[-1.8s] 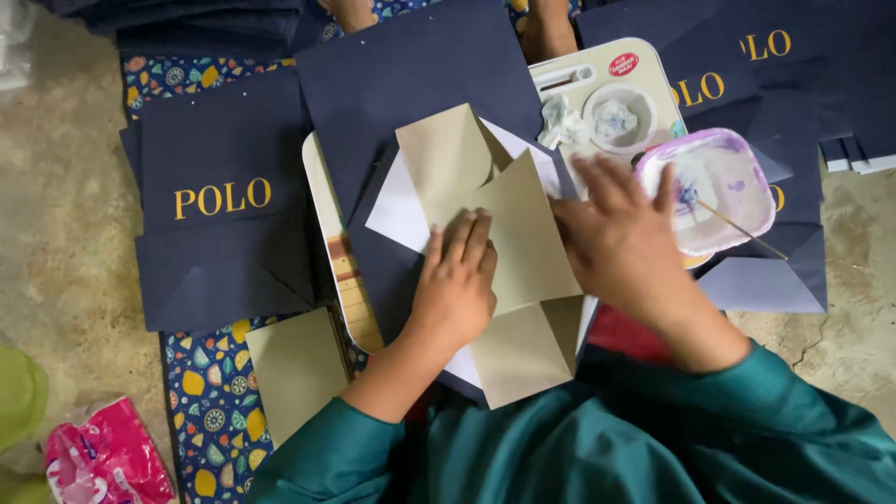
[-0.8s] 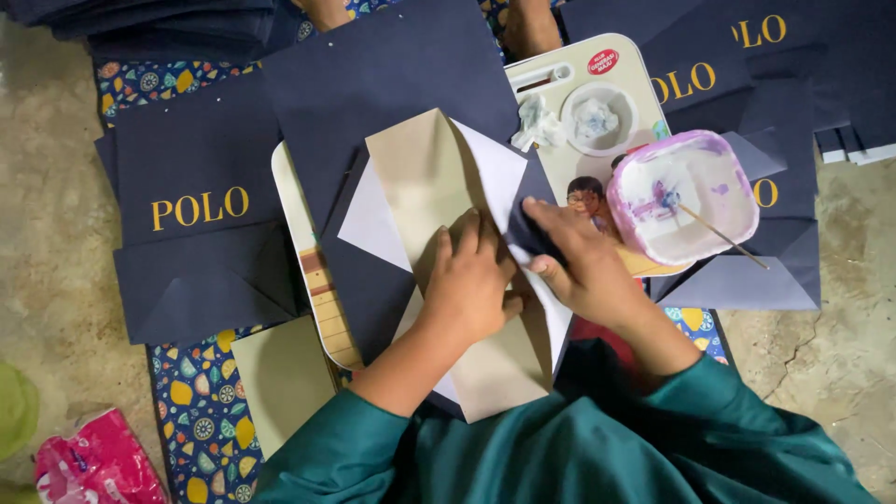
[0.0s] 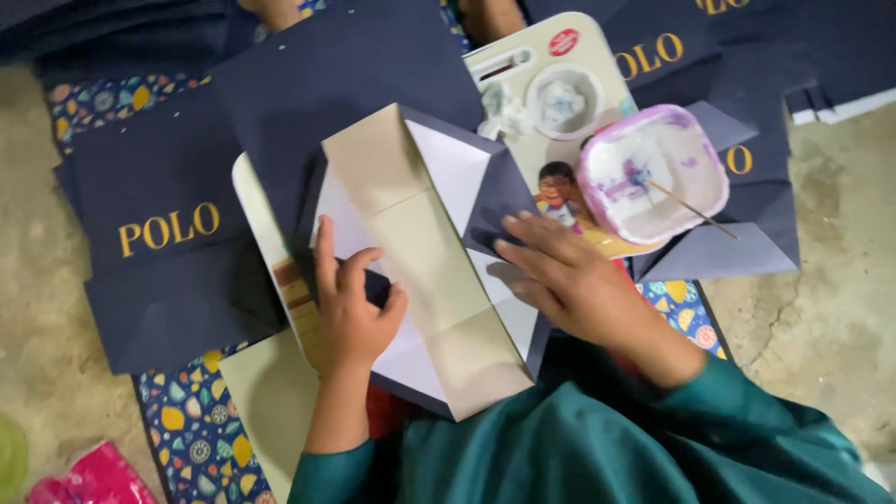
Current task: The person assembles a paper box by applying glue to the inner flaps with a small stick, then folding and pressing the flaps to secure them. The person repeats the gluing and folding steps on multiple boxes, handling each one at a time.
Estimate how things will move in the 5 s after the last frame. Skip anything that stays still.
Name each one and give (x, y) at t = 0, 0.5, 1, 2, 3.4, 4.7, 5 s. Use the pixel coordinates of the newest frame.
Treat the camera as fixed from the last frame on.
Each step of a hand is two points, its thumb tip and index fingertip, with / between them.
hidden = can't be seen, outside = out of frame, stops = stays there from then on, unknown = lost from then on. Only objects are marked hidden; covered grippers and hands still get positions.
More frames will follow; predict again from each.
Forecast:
navy paper bag with open base flaps: (392, 203) (394, 206) (391, 208) (389, 234) (380, 251) (396, 225) (394, 227)
beige cardboard insert: (427, 263) (424, 266) (423, 270) (415, 278) (397, 281) (432, 269) (430, 267)
thin wooden glue stick: (689, 207) (691, 207) (687, 167) (528, 234) (397, 369) (662, 179) (662, 162)
left hand: (395, 280)/(379, 252) (405, 283)/(372, 248) (379, 289)/(363, 247) (350, 301)/(344, 305) (327, 305)/(329, 302) (395, 280)/(372, 238) (396, 280)/(372, 239)
right hand: (512, 278)/(501, 242) (714, 235)/(715, 207) (685, 169)/(676, 169) (580, 197)/(572, 205) (404, 361)/(416, 371) (683, 181)/(671, 184) (678, 164)/(672, 167)

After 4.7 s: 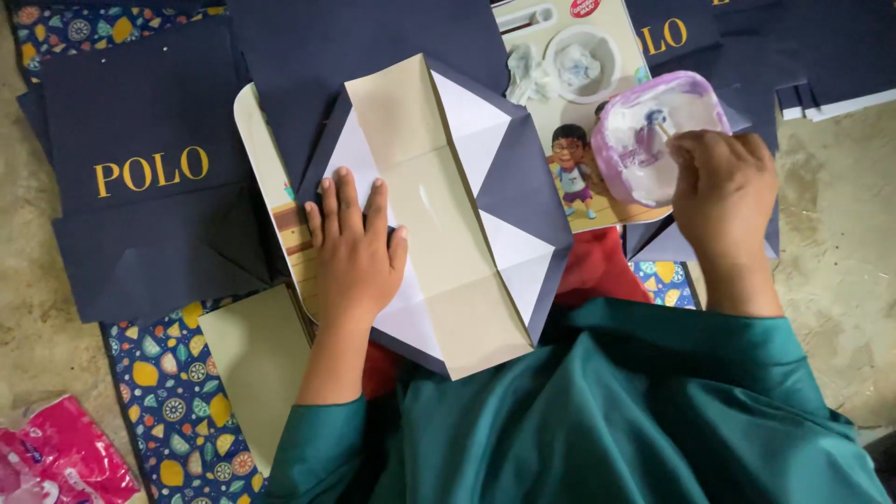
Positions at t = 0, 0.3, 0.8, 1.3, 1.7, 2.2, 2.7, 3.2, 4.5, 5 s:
navy paper bag with open base flaps: (406, 168) (403, 170) (405, 180) (405, 180) (405, 180) (405, 180) (372, 175) (375, 174) (376, 187) (379, 193)
thin wooden glue stick: (675, 139) (677, 121) (663, 162) (454, 229) (463, 263) (468, 272) (698, 142) (697, 156) (703, 132) (472, 168)
left hand: (400, 228)/(379, 182) (400, 229)/(379, 183) (401, 230)/(376, 183) (401, 227)/(375, 181) (402, 228)/(375, 180) (402, 228)/(375, 180) (387, 240)/(356, 222) (385, 238)/(411, 172) (374, 235)/(450, 116) (389, 191)/(450, 111)
right hand: (695, 142)/(682, 144) (692, 124)/(686, 127) (682, 150)/(672, 174) (469, 255)/(489, 258) (475, 277)/(497, 281) (491, 296)/(501, 302) (728, 149)/(707, 145) (725, 152)/(715, 154) (779, 123)/(758, 139) (471, 174)/(460, 186)

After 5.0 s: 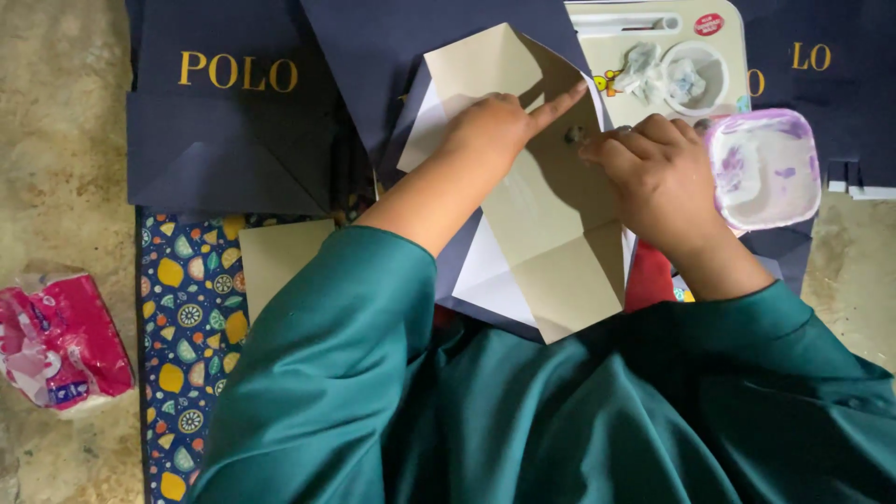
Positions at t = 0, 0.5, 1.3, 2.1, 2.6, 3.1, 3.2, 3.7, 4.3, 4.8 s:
navy paper bag with open base flaps: (483, 147) (490, 150) (491, 140) (498, 129) (489, 135) (516, 119) (521, 111) (519, 103) (520, 96) (520, 96)
beige cardboard insert: (529, 193) (532, 191) (537, 197) (541, 186) (538, 188) (535, 155) (537, 149) (535, 146) (548, 141) (548, 141)
thin wooden glue stick: (602, 140) (624, 203) (791, 194) (753, 202) stops
crumpled white tissue: (640, 73) (640, 73) (640, 73) (640, 73) (640, 73) (640, 73) (640, 73) (640, 73) (644, 85) (563, 168)
left hand: (489, 149)/(579, 86) (485, 148)/(579, 86) (464, 161)/(546, 108) (480, 186)/(503, 141) (475, 188)/(497, 143) (482, 138)/(515, 110) (489, 129)/(521, 104) (483, 126)/(480, 97) stops
right hand: (606, 143)/(591, 152) (634, 190)/(612, 198) (816, 200)/(808, 187) (889, 200)/(881, 172) (580, 140)/(574, 106) (574, 144)/(575, 81) (558, 147)/(566, 90) (588, 140)/(585, 106) (651, 88)/(649, 74) (577, 172)/(574, 170)

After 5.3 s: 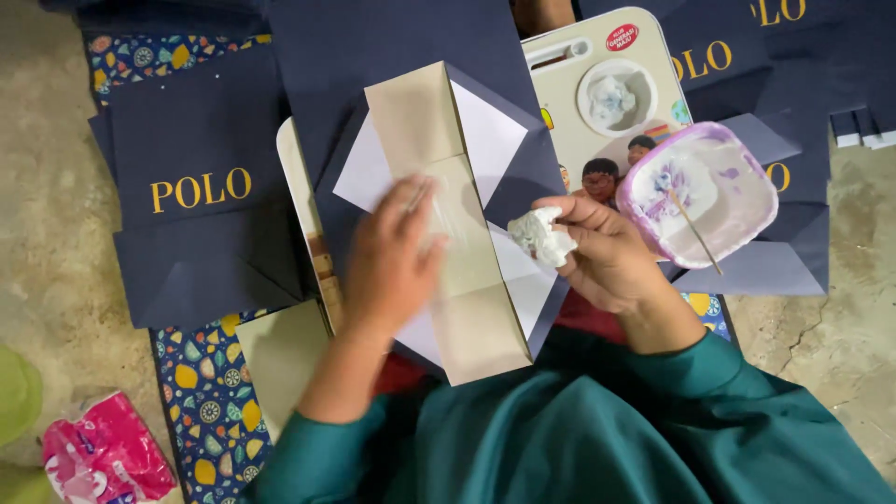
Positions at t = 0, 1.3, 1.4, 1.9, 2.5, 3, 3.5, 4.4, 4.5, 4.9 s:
navy paper bag with open base flaps: (424, 175) (424, 175) (424, 175) (406, 163) (387, 153) (382, 153) (382, 154) (379, 163) stops
beige cardboard insert: (455, 228) (455, 228) (455, 228) (434, 209) (417, 189) (413, 181) (412, 182) (403, 178) stops
thin wooden glue stick: (697, 234) (697, 234) (697, 234) (696, 249) (706, 210) (719, 229) (664, 254) (573, 209) (570, 223) (569, 311)
crumpled white tissue: (540, 235) (559, 144) (593, 166) (602, 180) stops
left hand: (438, 237)/(434, 184) (573, 131)/(563, 83) (576, 167)/(579, 124) (523, 269)/(533, 230) (526, 252)/(527, 186) (524, 249)/(529, 194) (523, 249)/(528, 194) (510, 234)/(519, 183) (508, 230)/(519, 184) (508, 226)/(520, 182)
right hand: (550, 227)/(535, 204) (784, 262)/(786, 239) (742, 293)/(762, 246) (696, 282)/(707, 260) (709, 209)/(715, 208) (747, 225)/(753, 233) (683, 252)/(688, 258) (588, 218)/(580, 218) (599, 244)/(577, 234) (594, 313)/(581, 318)

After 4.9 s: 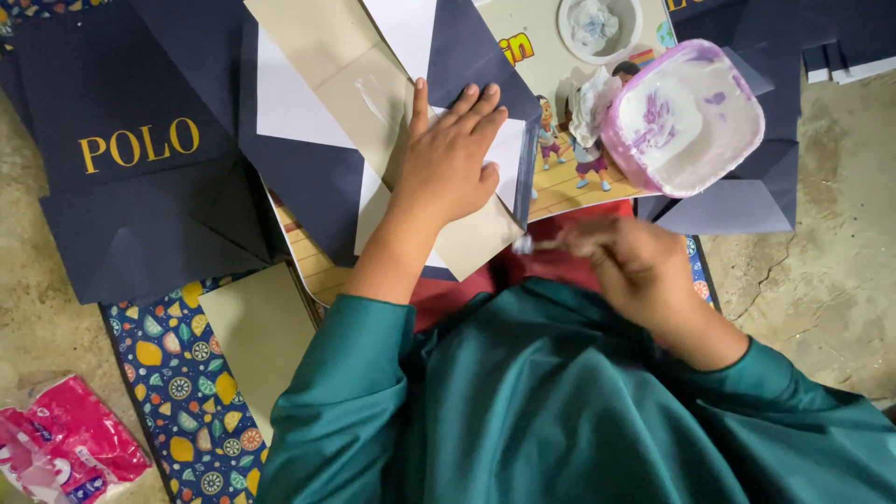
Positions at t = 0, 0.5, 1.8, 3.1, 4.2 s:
navy paper bag with open base flaps: (347, 91) (347, 91) (382, 108) (381, 97) (384, 99)
beige cardboard insert: (375, 101) (375, 101) (396, 116) (395, 96) (393, 98)
thin wooden glue stick: (560, 244) (566, 126) (565, 228) (546, 215) (515, 253)
left hand: (491, 161)/(503, 111) (492, 158)/(503, 106) (446, 237)/(445, 190) (458, 213)/(449, 210) (454, 213)/(448, 209)
right hand: (587, 242)/(574, 248) (593, 130)/(582, 130) (603, 228)/(594, 233) (553, 208)/(548, 216) (537, 246)/(535, 258)

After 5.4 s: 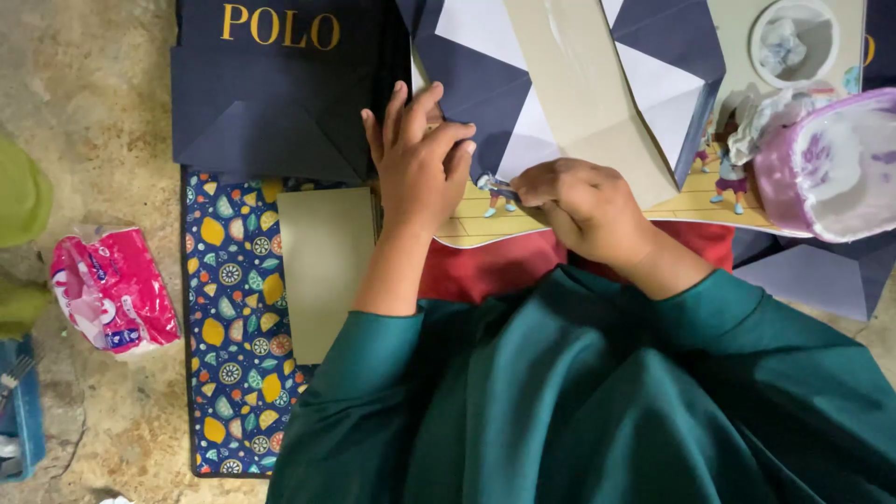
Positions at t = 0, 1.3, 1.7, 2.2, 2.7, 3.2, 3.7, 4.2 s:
navy paper bag with open base flaps: (567, 70) (568, 75) (556, 73) (544, 60) (546, 59) (593, 76) (546, 116) (546, 127)
beige cardboard insert: (581, 63) (577, 64) (572, 68) (559, 111) (558, 107) (613, 132) (543, 175) (546, 207)
thin wooden glue stick: (515, 192) (588, 217) (819, 228) outside outside outside outside (739, 102)
left hand: (464, 144)/(472, 137) (465, 146)/(472, 138) (461, 159)/(478, 126) (442, 166)/(429, 125) (448, 141)/(421, 93) (466, 137)/(446, 89) (440, 203)/(453, 142) (579, 163)/(616, 111)
right hand: (543, 190)/(530, 200) (618, 207)/(600, 221) (884, 237)/(868, 253) outside outside outside outside (766, 112)/(765, 109)

